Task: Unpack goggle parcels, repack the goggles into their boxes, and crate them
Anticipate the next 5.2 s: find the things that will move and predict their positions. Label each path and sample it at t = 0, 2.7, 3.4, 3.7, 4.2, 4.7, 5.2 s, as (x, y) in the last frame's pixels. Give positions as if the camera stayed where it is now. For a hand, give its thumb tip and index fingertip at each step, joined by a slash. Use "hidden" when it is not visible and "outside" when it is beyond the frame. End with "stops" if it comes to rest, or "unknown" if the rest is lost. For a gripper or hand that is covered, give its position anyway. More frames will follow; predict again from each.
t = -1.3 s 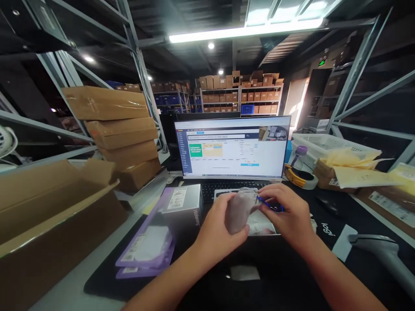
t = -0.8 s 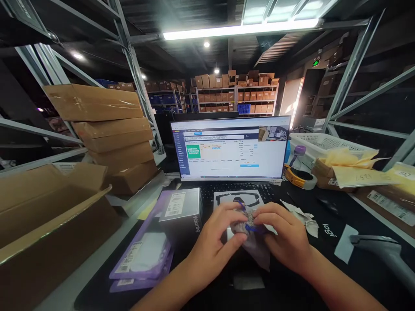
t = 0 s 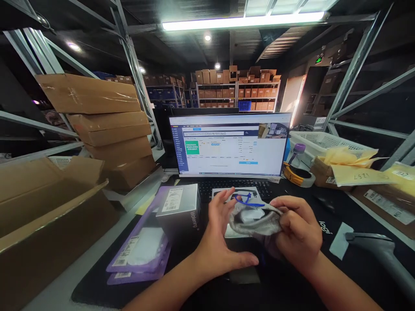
grey drawstring pouch with blue cord: (255, 221) (255, 209) (250, 214) (243, 255) (245, 254) (241, 261) (241, 261)
clear safety goggles: (253, 215) hidden hidden hidden (252, 191) (257, 193) (247, 190)
left hand: (258, 266)/(225, 192) (221, 208)/(227, 201) (212, 222)/(214, 222) (224, 271)/(236, 253) (217, 280)/(235, 239) (237, 197)/(233, 193) (225, 193)/(228, 198)

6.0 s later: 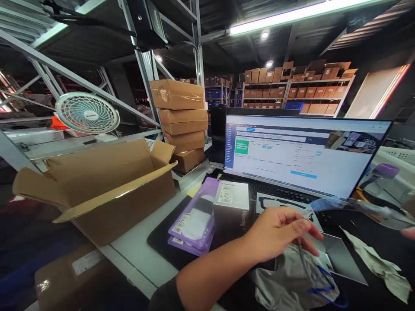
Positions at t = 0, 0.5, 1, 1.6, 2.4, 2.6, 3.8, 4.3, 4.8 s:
clear safety goggles: (347, 214) (332, 209) (334, 223) (323, 218) (331, 243) (328, 243) hidden (297, 220) (307, 224)
light grey cleaning cloth: (381, 267) (381, 267) (381, 267) (381, 267) (381, 267) (381, 267) (381, 267) (382, 249) outside
left hand: (317, 223)/(317, 231) (357, 290)/(338, 254) (315, 240)/(317, 236) (283, 202)/(291, 201) (300, 235)/(306, 193) (299, 233)/(307, 198) unknown

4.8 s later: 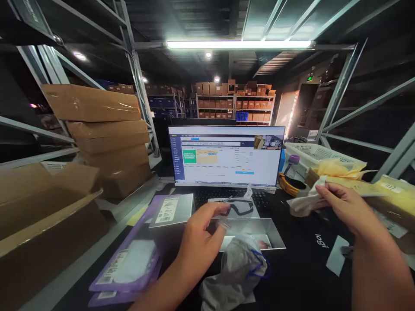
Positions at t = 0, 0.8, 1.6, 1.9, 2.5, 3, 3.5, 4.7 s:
clear safety goggles: (235, 220) (231, 218) (249, 226) (248, 217) (251, 222) (251, 220) (247, 239) (246, 254)
light grey cleaning cloth: (309, 200) (246, 234) (247, 242) (259, 246) (249, 246) (255, 238) (321, 209) (270, 271)
left hand: (220, 222)/(230, 208) (223, 223)/(229, 205) (238, 241)/(245, 218) (241, 242)/(253, 219) (238, 239)/(247, 213) (231, 233)/(246, 213) (228, 230)/(239, 213) (234, 235)/(246, 229)
right hand: (315, 185)/(316, 196) (257, 236)/(243, 233) (242, 237)/(272, 261) (270, 210)/(289, 234) (258, 220)/(282, 244) (267, 207)/(286, 221) (331, 184)/(356, 169) (260, 259)/(277, 262)

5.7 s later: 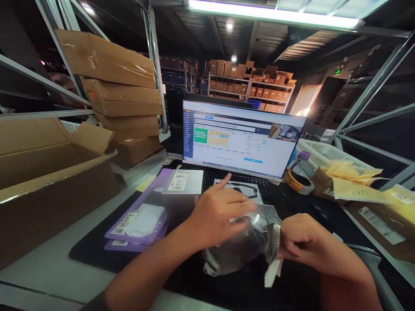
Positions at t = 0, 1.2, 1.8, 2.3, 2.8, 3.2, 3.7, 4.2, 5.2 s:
clear safety goggles: (261, 229) (265, 235) (257, 232) (257, 204) (258, 206) (269, 214) (261, 209) (272, 205) (263, 202)
light grey cleaning cloth: (274, 255) (274, 256) (248, 232) (255, 224) (254, 215) (266, 219) (265, 219) (282, 214) (252, 210)
left hand: (245, 212)/(254, 210) (245, 216)/(257, 214) (253, 216)/(259, 216) (254, 213)/(266, 199) (256, 222)/(256, 206) (256, 225)/(267, 216) (250, 220)/(263, 212) (260, 222)/(271, 223) (252, 215)/(261, 211)
right hand: (270, 254)/(301, 256) (280, 256)/(311, 259) (266, 234)/(280, 245) (267, 225)/(286, 239) (258, 221)/(270, 243) (277, 213)/(305, 232) (271, 205)/(291, 225) (300, 203)/(322, 222) (258, 218)/(275, 246)

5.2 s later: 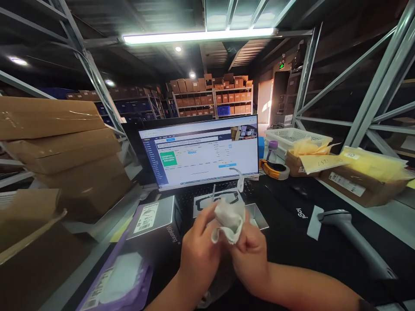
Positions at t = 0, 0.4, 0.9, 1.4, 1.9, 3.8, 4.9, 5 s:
clear safety goggles: (228, 210) (240, 212) (243, 227) (234, 240) (227, 236) (202, 198) (213, 200) (213, 199)
light grey cleaning cloth: (229, 219) (247, 201) (288, 185) (236, 243) (225, 244) (265, 196) stops
small translucent plastic sleeve: (315, 222) (315, 222) (315, 222) (315, 222) (315, 222) (315, 222) (272, 214) (270, 214)
left hand: (221, 227)/(227, 221) (224, 228)/(233, 227) (210, 236)/(223, 240) (228, 239)/(226, 245) (222, 232)/(222, 237) (193, 215)/(191, 202) (207, 210)/(205, 208) (206, 210)/(204, 206)
right hand: (223, 230)/(246, 252) (250, 192)/(268, 204) (293, 198)/(327, 207) (252, 248)/(257, 252) (239, 245)/(249, 251) (294, 190)/(299, 187) (275, 216)/(272, 209) (270, 214)/(270, 209)

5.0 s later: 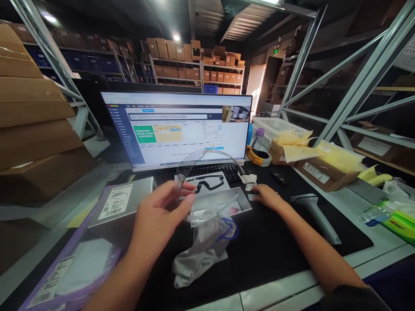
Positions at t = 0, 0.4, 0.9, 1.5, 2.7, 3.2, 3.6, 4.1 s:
clear safety goggles: (202, 183) (207, 190) (208, 204) (194, 183) (203, 201) (199, 200) (198, 195) (199, 188)
small translucent plastic sleeve: (254, 198) (253, 197) (244, 199) (216, 201) hidden hidden hidden (175, 201)
left hand: (193, 194)/(191, 191) (192, 187)/(192, 189) (193, 193)/(197, 195) (166, 176)/(177, 183) (174, 182)/(186, 191) (169, 178)/(184, 189) (173, 176)/(183, 185) (190, 188)/(194, 192)
right hand: (252, 198)/(251, 193) (251, 197)/(253, 195) (252, 197)/(254, 195) (246, 192)/(241, 193) unknown

